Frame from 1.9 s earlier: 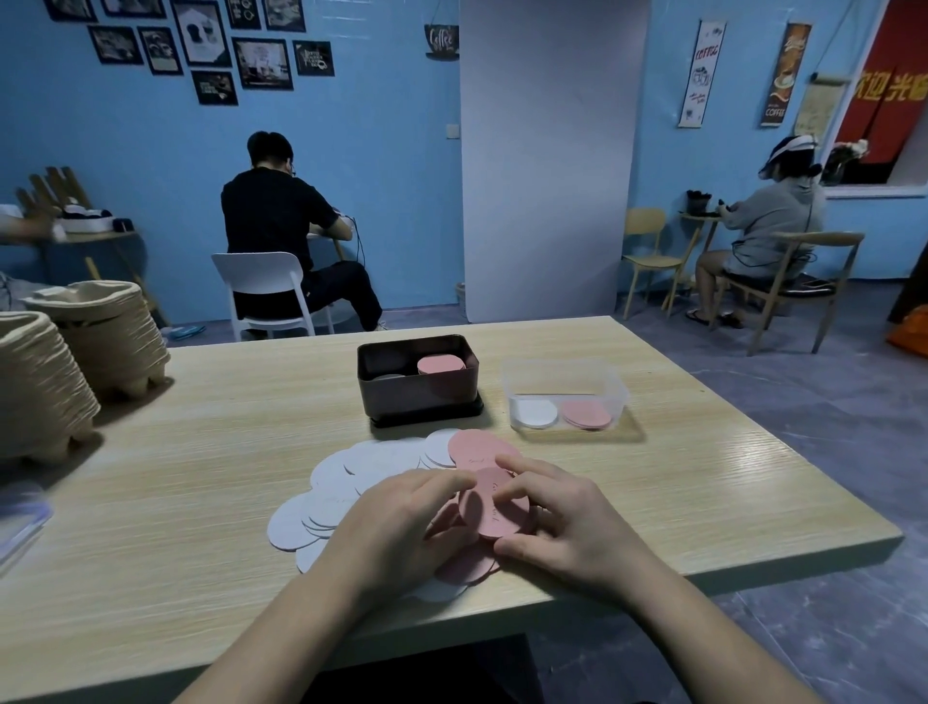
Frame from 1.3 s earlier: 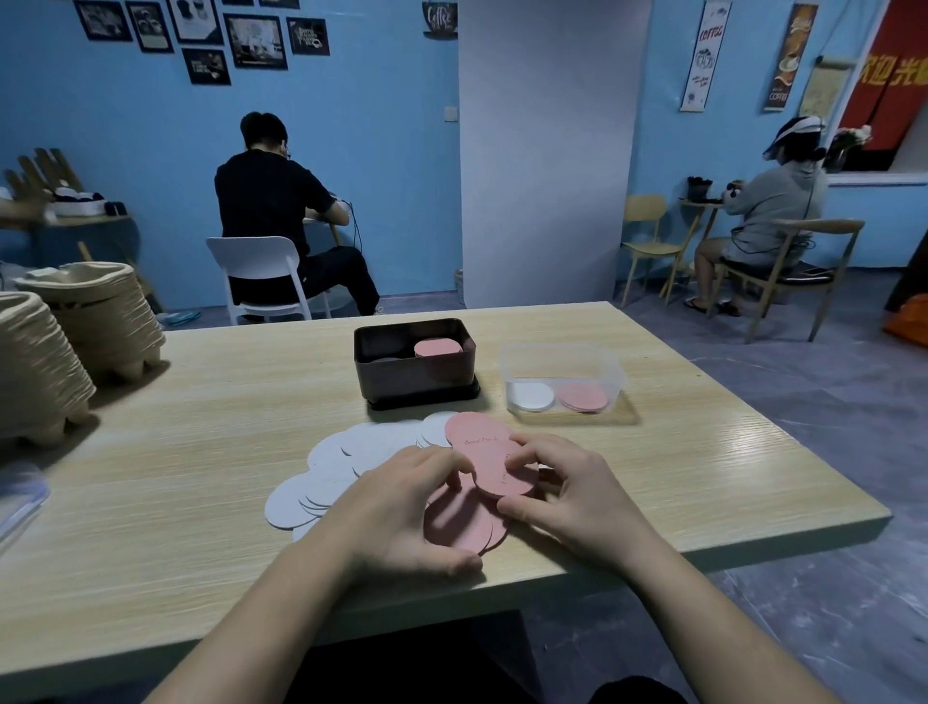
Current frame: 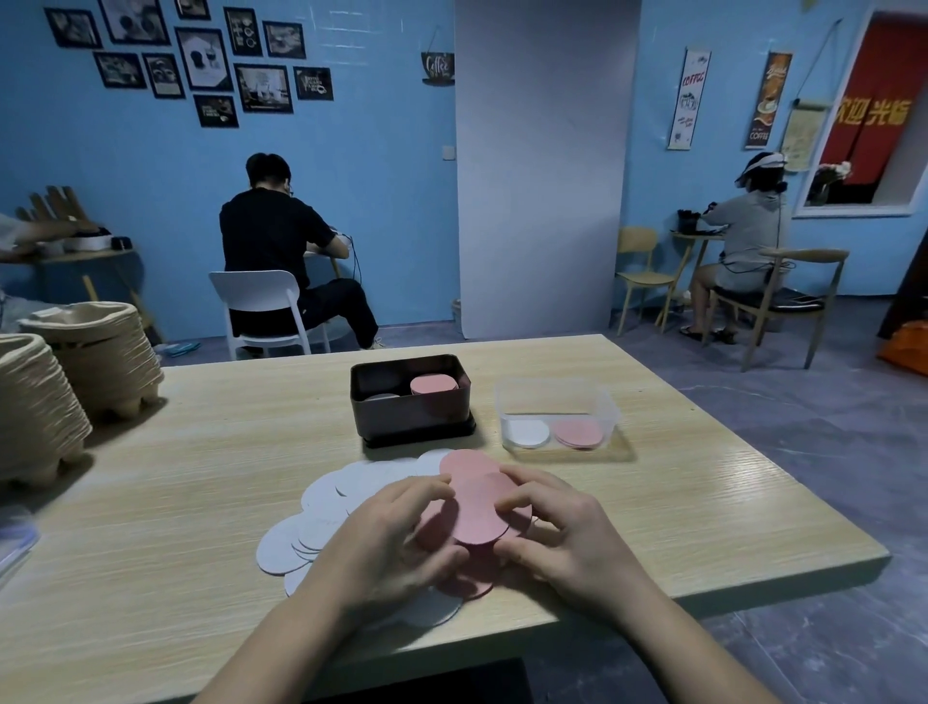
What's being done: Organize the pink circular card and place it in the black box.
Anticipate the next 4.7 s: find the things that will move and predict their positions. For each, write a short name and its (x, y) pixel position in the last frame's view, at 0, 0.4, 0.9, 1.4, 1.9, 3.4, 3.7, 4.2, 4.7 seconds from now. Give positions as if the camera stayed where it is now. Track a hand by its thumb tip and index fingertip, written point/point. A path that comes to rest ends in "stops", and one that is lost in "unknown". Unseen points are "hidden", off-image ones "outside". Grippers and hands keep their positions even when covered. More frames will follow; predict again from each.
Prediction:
stack of pink circular cards: (486, 508) (488, 522) (485, 522) (481, 516) (472, 427) (427, 374) stops
left hand: (462, 552)/(456, 505) (464, 552)/(468, 512) (462, 557)/(462, 522) (460, 536)/(457, 524) (415, 450)/(412, 425) (383, 401)/(388, 392) (398, 434)/(401, 426) (434, 488)/(435, 475) (433, 488)/(451, 471)
right hand: (498, 541)/(500, 516) (488, 564)/(488, 518) (486, 564)/(488, 522) (480, 556)/(483, 516) (467, 454)/(477, 430) (435, 364)/(445, 367) (466, 411)/(468, 412) (496, 502)/(479, 483) (485, 502)/(494, 481)

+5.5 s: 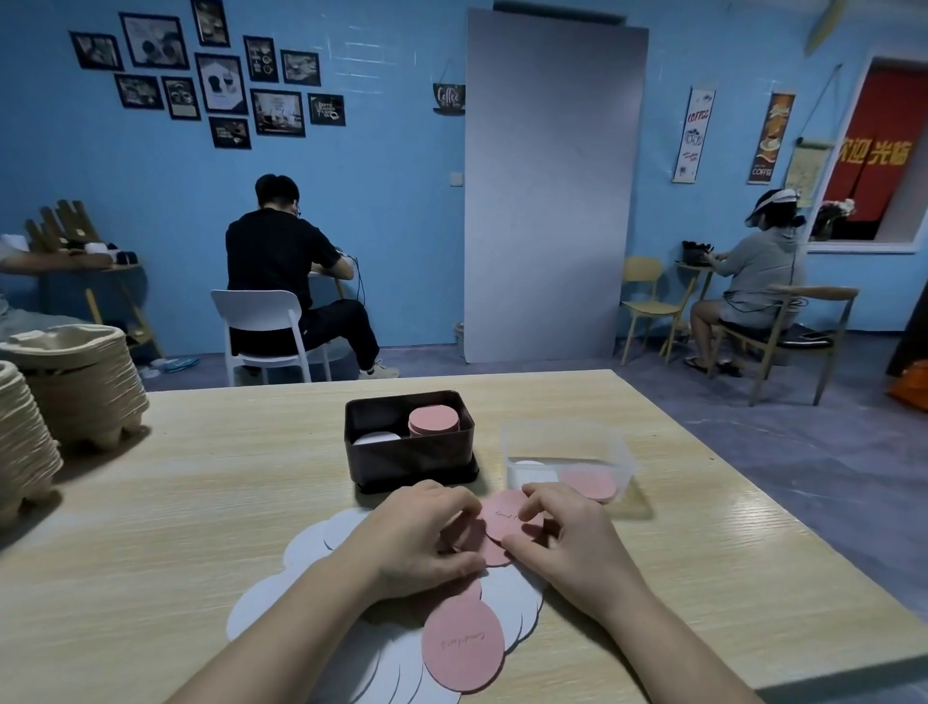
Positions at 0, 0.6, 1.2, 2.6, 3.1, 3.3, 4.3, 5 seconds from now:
stack of pink circular cards: (510, 517) (514, 515) (511, 516) (469, 515) (473, 525) (473, 526) (496, 519) (475, 517)
left hand: (486, 559)/(480, 512) (489, 560)/(485, 505) (442, 551)/(449, 498) (446, 549)/(444, 526) (447, 551)/(445, 534) (449, 547)/(450, 516) (452, 546)/(439, 518) (448, 541)/(436, 521)
right hand: (507, 541)/(525, 528) (507, 538)/(525, 525) (507, 538)/(524, 524) (468, 547)/(482, 525) (466, 558)/(482, 534) (467, 562)/(487, 536) (486, 550)/(509, 531) (470, 556)/(481, 513)

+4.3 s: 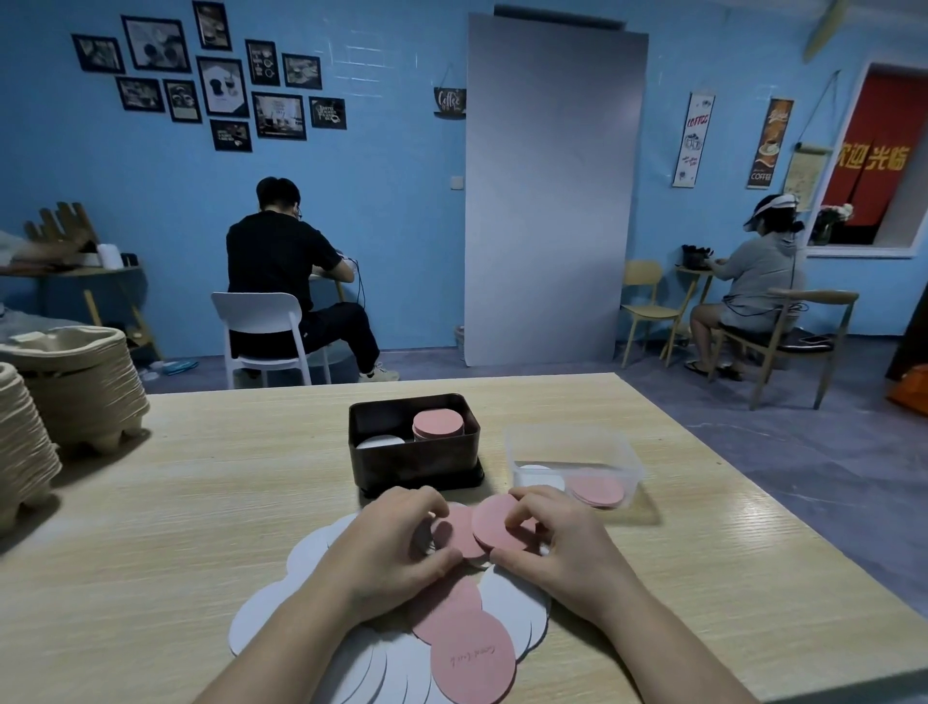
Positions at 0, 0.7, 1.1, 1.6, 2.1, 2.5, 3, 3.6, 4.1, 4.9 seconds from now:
stack of pink circular cards: (503, 524) (482, 522) (474, 525) (478, 522) (476, 526) (480, 530) (488, 558) (509, 558) (505, 558) (456, 553)
pink circular card with lettering: (473, 658) (473, 658) (473, 658) (473, 658) (473, 658) (473, 658) (473, 658) (472, 649) (439, 569) (457, 551)
left hand: (459, 552)/(446, 523) (455, 547)/(443, 526) (459, 557)/(450, 511) (441, 546)/(455, 527) (440, 548)/(450, 529) (447, 545)/(458, 514) (438, 572)/(444, 552) (468, 697)/(462, 606) (433, 601)/(428, 550) (444, 597)/(438, 527)
right hand: (494, 556)/(517, 537) (478, 563)/(488, 519) (471, 563)/(480, 522) (471, 556)/(493, 531) (472, 560)/(494, 534) (471, 563)/(498, 537) (481, 598)/(510, 571) (500, 598)/(529, 575) (494, 606)/(513, 568) (454, 593)/(464, 558)

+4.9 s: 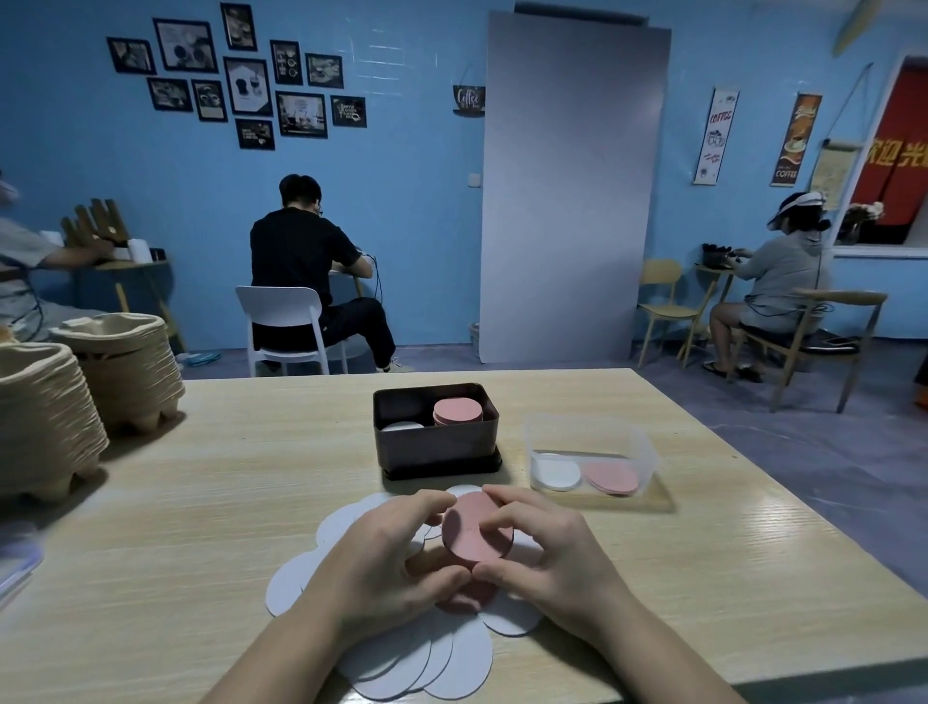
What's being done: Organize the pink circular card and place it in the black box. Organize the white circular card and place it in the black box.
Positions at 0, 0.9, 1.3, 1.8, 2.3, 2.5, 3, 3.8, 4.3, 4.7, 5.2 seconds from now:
stack of pink circular cards: (477, 528) (510, 526) (518, 524) (501, 531) (480, 525) (481, 524) (480, 528) (483, 511) (478, 408) (457, 396) (454, 402)
pink circular card with lettering: (467, 594) (459, 579) (454, 565) (459, 535) (477, 525) hidden hidden hidden hidden hidden hidden
left hand: (465, 569)/(460, 505) (473, 611)/(466, 524) (462, 591)/(447, 545) (462, 568)/(453, 516) (458, 569)/(454, 528) (453, 557)/(458, 533) (455, 560)/(457, 534) (450, 521)/(456, 509) (413, 446)/(421, 420) stops
right hand: (475, 566)/(484, 534) (504, 564)/(518, 533) (508, 560)/(526, 534) (493, 567)/(498, 525) (482, 562)/(489, 534) (482, 562)/(497, 539) (480, 567)/(496, 541) (476, 544)/(497, 523) (474, 428)/(487, 417) (445, 408)/(469, 399) (441, 421)/(465, 407)

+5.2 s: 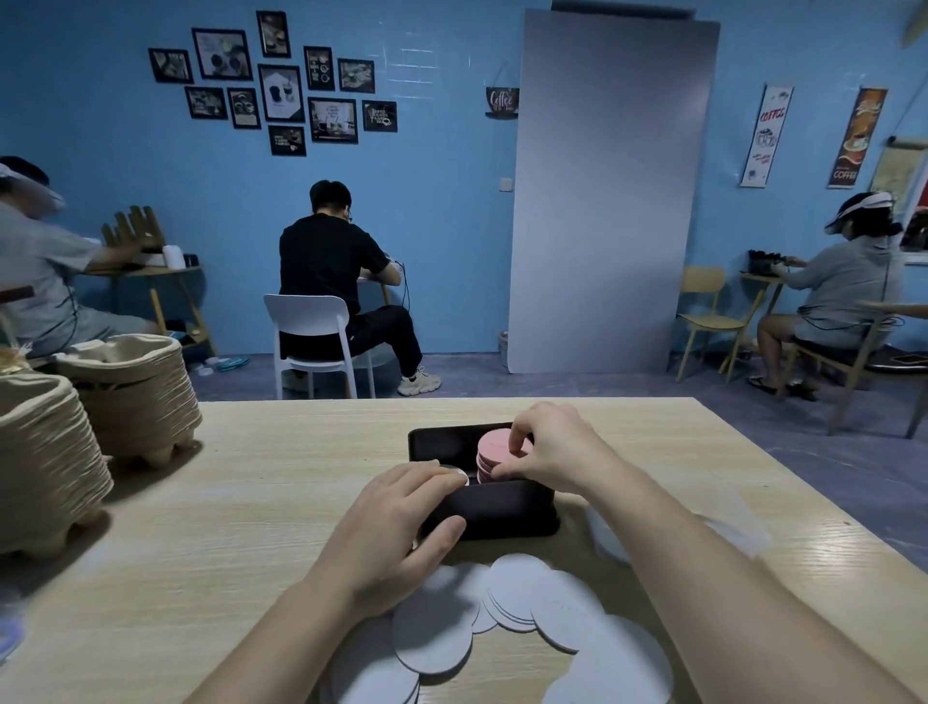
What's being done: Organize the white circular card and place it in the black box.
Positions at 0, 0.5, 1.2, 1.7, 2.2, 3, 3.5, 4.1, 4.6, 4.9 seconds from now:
stack of white circular cards: (519, 584) (519, 584) (433, 623) (485, 579) (496, 585) (497, 576) (462, 588) (468, 578) stops
white circular card: hidden hidden hidden (434, 609) (437, 605) (445, 586) (460, 595) hidden hidden hidden
left hand: (458, 517)/(465, 479) (424, 517)/(430, 499) (381, 580)/(394, 567) (418, 602)/(420, 574) (438, 635)/(441, 566) (444, 623)/(435, 544) (461, 645)/(454, 555) (443, 624)/(444, 580) (445, 615)/(443, 596) (442, 613)/(446, 586)
right hand: (488, 472)/(516, 454) (514, 488)/(526, 486) (437, 682)/(429, 619) (483, 631)/(482, 570) (494, 635)/(502, 584) (493, 628)/(494, 566) (461, 645)/(460, 577) (465, 637)/(473, 578) (466, 640)/(479, 591) (471, 636)/(483, 596)

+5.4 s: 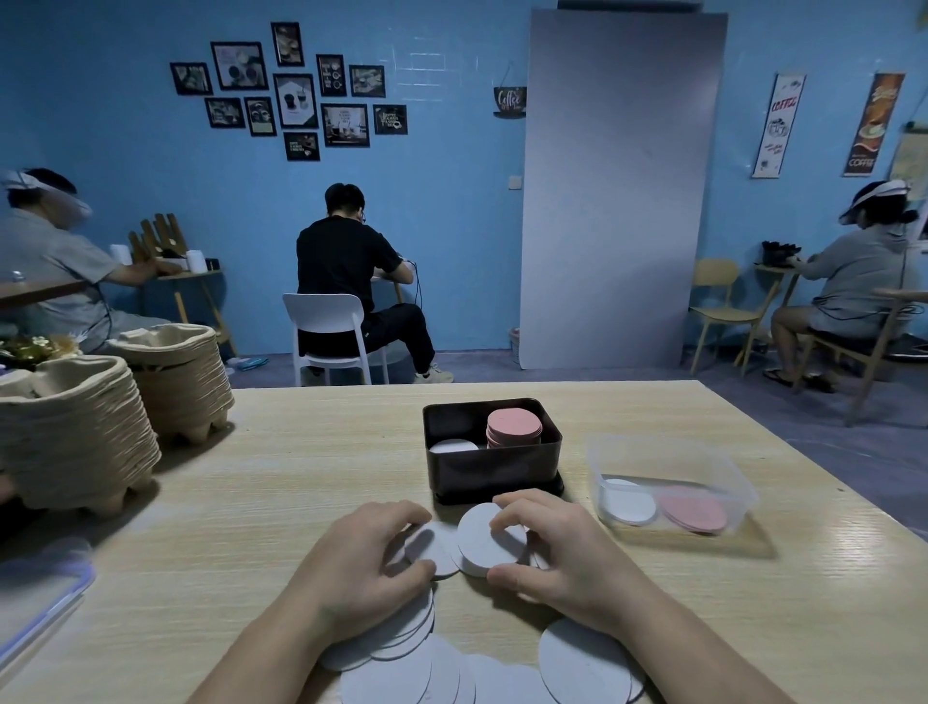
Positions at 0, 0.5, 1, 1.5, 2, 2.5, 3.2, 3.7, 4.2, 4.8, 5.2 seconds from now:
stack of white circular cards: (492, 536) (492, 532) (499, 535) (492, 529) (486, 526) (485, 532) (513, 527) (512, 528) (515, 527) (520, 519) (496, 537)
white circular card: (432, 549) (430, 548) (437, 539) (464, 534) (486, 527) hidden hidden hidden hidden hidden hidden
white circular card: hidden hidden hidden hidden hidden hidden (476, 552) (476, 552) (478, 553) (448, 533) (488, 536)
left hand: (431, 560)/(431, 517) (438, 571)/(431, 517) (439, 567)/(437, 512) (466, 569)/(455, 515) (466, 570)/(458, 534) (460, 561)/(458, 538) (474, 576)/(470, 503) (475, 569)/(478, 509) (495, 578)/(489, 503) (447, 560)/(444, 509) (492, 566)/(485, 505)
right hand: (490, 577)/(496, 537) (491, 571)/(497, 535) (491, 569)/(496, 527) (488, 567)/(490, 523) (490, 563)/(495, 534) (484, 574)/(499, 537) (507, 565)/(523, 535) (507, 566)/(526, 536) (509, 565)/(527, 535) (515, 558)/(534, 532) (495, 578)/(499, 533)

